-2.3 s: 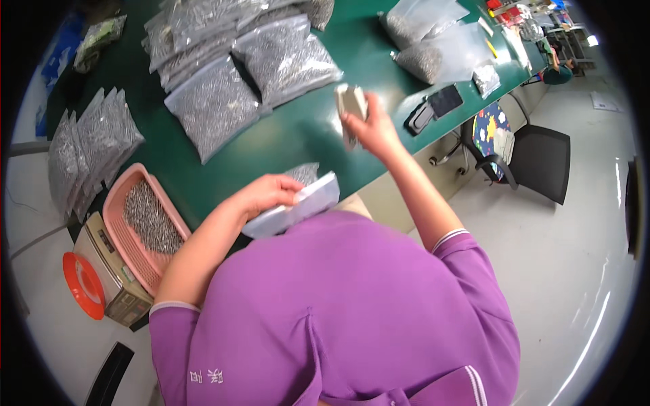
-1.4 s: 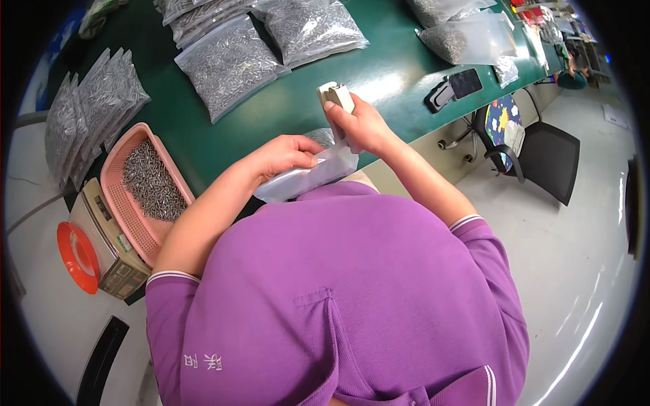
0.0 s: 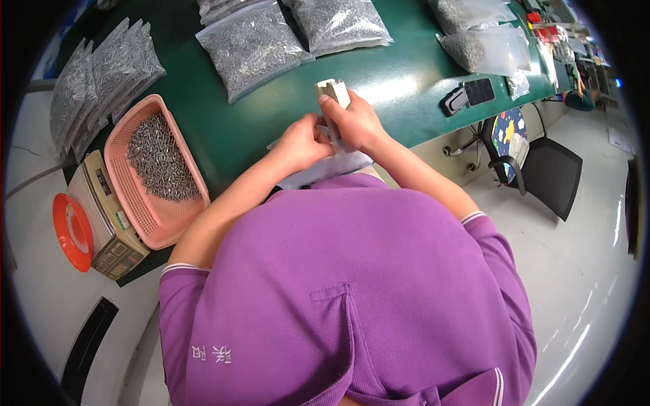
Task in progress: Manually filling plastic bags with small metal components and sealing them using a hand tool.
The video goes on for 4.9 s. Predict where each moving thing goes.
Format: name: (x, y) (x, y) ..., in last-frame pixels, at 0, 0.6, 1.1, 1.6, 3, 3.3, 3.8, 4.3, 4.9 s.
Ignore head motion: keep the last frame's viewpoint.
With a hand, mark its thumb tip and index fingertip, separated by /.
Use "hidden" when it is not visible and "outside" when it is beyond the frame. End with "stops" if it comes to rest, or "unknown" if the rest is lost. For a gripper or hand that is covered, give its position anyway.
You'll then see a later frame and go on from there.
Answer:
beige stapler: (332, 107) (316, 112) (303, 118) (289, 117) (389, 94) (399, 104) stops
plastic bag of metal parts: (325, 162) (311, 159) (311, 170) (301, 167) (322, 149) (327, 151) (304, 115) (309, 129) (243, 24)
left hand: (332, 151)/(326, 130) (305, 158)/(300, 156) (305, 158)/(293, 146) (274, 164)/(272, 157) (277, 168)/(276, 166) (280, 200)/(279, 194) (283, 125)/(273, 132) (303, 162)/(287, 142) (241, 51)/(217, 46)
right hand: (322, 100)/(335, 103) (303, 107)/(319, 108) (289, 111)/(304, 113) (272, 111)/(290, 113) (378, 102)/(383, 81) (377, 177)/(373, 168) (328, 116)/(345, 101) (335, 160)/(331, 128) (269, 41)/(288, 22)

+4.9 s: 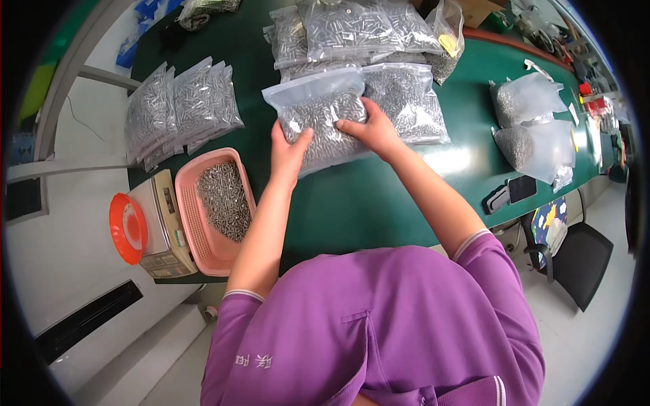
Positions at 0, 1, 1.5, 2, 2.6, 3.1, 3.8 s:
plastic bag of metal parts: (320, 119) (320, 111) (316, 115) (324, 117) (324, 105) (332, 110) (325, 120)
left hand: (315, 132)/(294, 117) (316, 130)/(276, 118) (304, 129)/(293, 119) (300, 117)/(297, 117) (307, 120)/(292, 100) (315, 129)/(307, 104) (535, 141)/(524, 125)
right hand: (341, 128)/(360, 107) (339, 130)/(365, 109) (347, 118)/(358, 107) (328, 107)/(348, 106) (326, 141)/(329, 111) (383, 193)/(382, 166) (547, 157)/(544, 149)

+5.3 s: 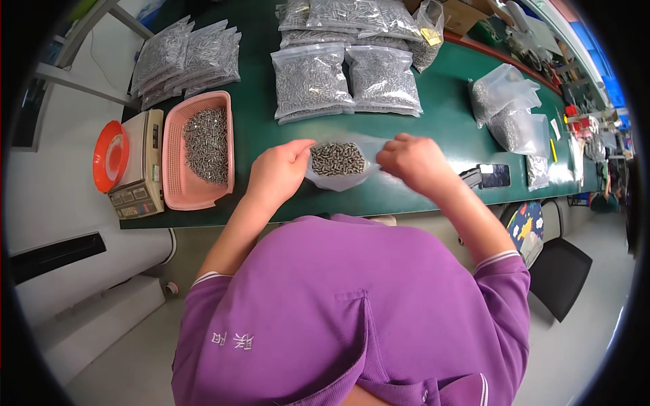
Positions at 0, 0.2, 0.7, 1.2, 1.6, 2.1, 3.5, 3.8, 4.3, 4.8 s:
plastic bag of metal parts: (339, 162) (343, 159) (336, 177) (333, 175) (336, 174) (333, 187) (329, 200) (329, 196) stops
left hand: (306, 154)/(307, 146) (314, 171)/(319, 139) (299, 202)/(290, 197) (290, 190)/(277, 189) (311, 178)/(309, 162) (307, 189)/(306, 192) (292, 181)/(296, 189) (289, 184)/(288, 182) (289, 182)/(294, 180) (289, 191)/(288, 185)
right hand: (388, 172)/(382, 161) (393, 167)/(396, 162) (397, 190)/(396, 184) (374, 177)/(379, 173) (376, 169)/(378, 167) (363, 199)/(365, 196) (365, 182)/(362, 190) (369, 180)/(367, 174) (368, 189)/(366, 179) (373, 188)/(373, 182)

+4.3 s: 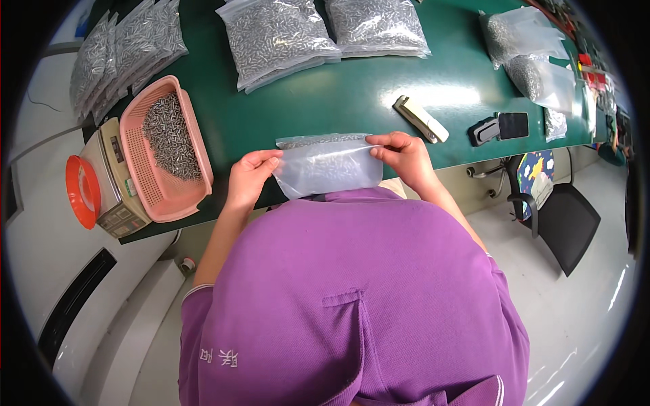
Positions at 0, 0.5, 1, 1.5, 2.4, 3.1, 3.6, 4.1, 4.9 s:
plastic bag of metal parts: (326, 164) (327, 164) (328, 163) (327, 163) (325, 160) (327, 160) (329, 159) (331, 157) (340, 155)
left hand: (276, 159)/(281, 154) (277, 172)/(275, 163) (279, 160)/(278, 162) (277, 154)/(277, 152) (273, 181)/(279, 169) (279, 177)/(282, 172) (283, 172)/(288, 171) (307, 176)/(304, 169) (336, 170)/(345, 165)
right hand: (372, 155)/(368, 142) (379, 156)/(378, 148) (376, 148)/(376, 152) (379, 164)/(372, 154) (375, 153)/(374, 152) (382, 155)/(383, 156) (380, 157)/(380, 165) (379, 155)/(378, 159) (422, 123)/(433, 109)

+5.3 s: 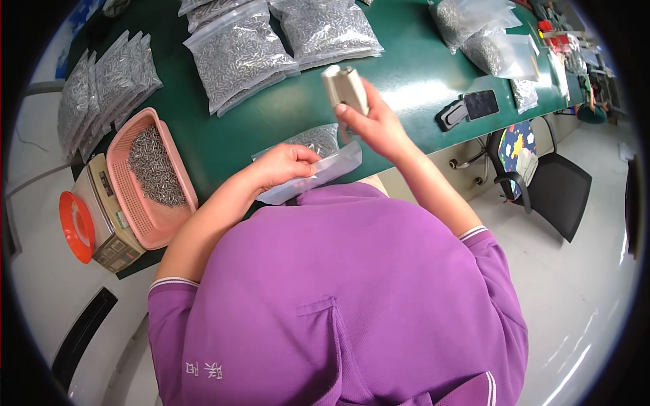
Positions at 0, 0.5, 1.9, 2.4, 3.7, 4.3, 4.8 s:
beige stapler: (345, 96) (348, 117) (313, 123) (294, 128) hidden (261, 141) (387, 103)
plastic bag of metal parts: (313, 160) (311, 163) (306, 176) (308, 170) (308, 160) (307, 163) (311, 157)
left hand: (314, 173)/(322, 167) (316, 172)/(325, 166) (313, 168)/(307, 144) (283, 176)/(278, 159) (274, 177)/(266, 178) (279, 175)/(269, 172) (275, 178)/(271, 175)
right hand: (340, 111)/(349, 89) (337, 116)/(348, 114) (300, 122)/(316, 113) (282, 132)/(302, 126) unknown

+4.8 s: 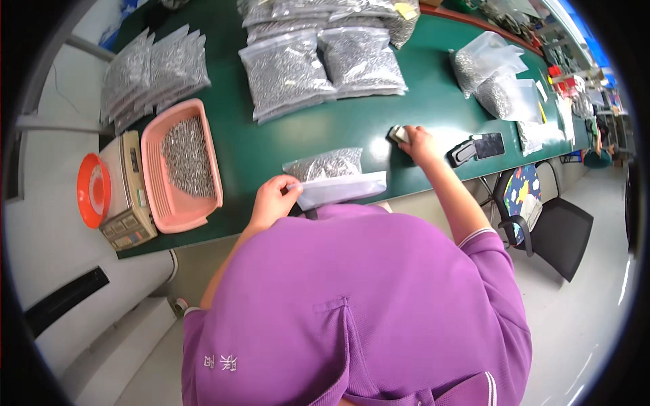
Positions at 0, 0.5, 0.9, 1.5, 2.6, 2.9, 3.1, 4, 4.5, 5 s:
plastic bag of metal parts: (332, 177) (331, 182) (328, 163) (312, 160) (352, 57) (355, 56) (363, 52) (372, 55) stops
plastic bag of metal parts: (481, 61) (481, 61) (481, 61) (481, 61) (481, 61) (481, 61) (481, 61) (477, 61) (466, 62) (442, 106)
left hand: (299, 189)/(296, 186) (287, 204)/(284, 204) (293, 150)/(280, 152) (309, 192)/(293, 169) (333, 61)/(323, 54) (335, 68)/(319, 60) (346, 67)/(335, 43) (460, 41)/(453, 24) (463, 41)/(461, 40) (402, 70)/(403, 72)
right hand: (399, 145)/(405, 127) (373, 197)/(378, 192) (358, 134)/(373, 125) (331, 182)/(337, 155) (364, 60)/(382, 52) (377, 61)/(387, 52) (380, 68)/(388, 51) (489, 76)/(492, 63) (486, 91)/(489, 93) (496, 118)/(507, 116)

